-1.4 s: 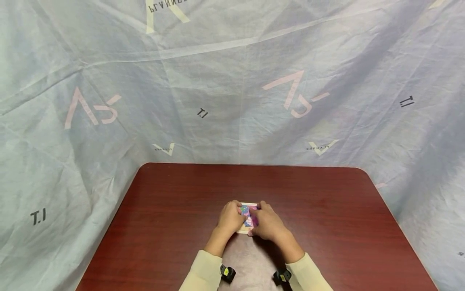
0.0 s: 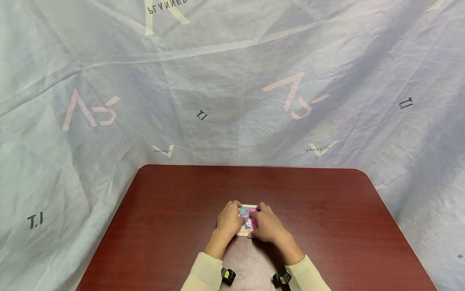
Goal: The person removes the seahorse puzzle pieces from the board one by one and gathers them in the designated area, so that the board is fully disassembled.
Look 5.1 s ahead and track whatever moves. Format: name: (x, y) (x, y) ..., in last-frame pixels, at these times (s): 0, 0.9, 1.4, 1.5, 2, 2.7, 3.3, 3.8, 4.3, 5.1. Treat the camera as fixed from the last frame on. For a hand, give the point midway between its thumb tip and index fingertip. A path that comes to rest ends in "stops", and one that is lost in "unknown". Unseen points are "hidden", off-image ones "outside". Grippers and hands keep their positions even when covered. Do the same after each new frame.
blue-green corner puzzle piece: (244, 211) (244, 211) (244, 211) (244, 210) (244, 210) (245, 210) (242, 205) (233, 207) (227, 208) (218, 208)
left hand: (246, 212) (246, 212) (246, 212) (245, 213) (246, 212) (246, 210) (243, 204) (235, 205) (229, 206) (220, 206)

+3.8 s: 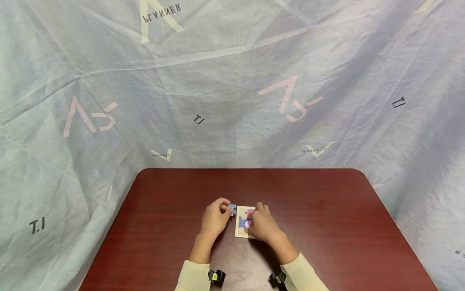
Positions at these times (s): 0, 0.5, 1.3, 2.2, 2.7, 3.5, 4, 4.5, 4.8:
blue-green corner puzzle piece: (232, 209) (226, 210) (217, 210) (211, 211) stops
left hand: (233, 207) (227, 208) (219, 208) (212, 209) (209, 207) (209, 208) (211, 209) (220, 210) (225, 212)

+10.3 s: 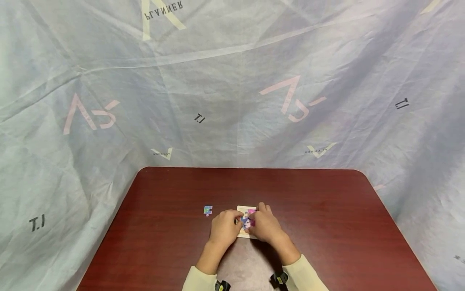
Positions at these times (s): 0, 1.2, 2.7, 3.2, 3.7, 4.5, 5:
blue and white edge puzzle piece: (245, 221) (239, 219) (233, 220) (231, 220) (225, 220) (221, 219) (216, 218)
left hand: (245, 219) (241, 220) (234, 221) (231, 221) (226, 221) (220, 218) (216, 218)

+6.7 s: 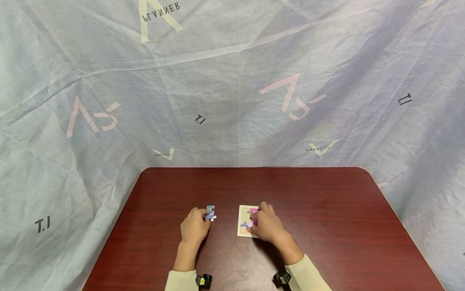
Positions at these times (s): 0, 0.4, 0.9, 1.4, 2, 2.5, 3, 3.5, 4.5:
left hand: (211, 217) (211, 217) (211, 217) (217, 216) (236, 223) (243, 228) (248, 229) stops

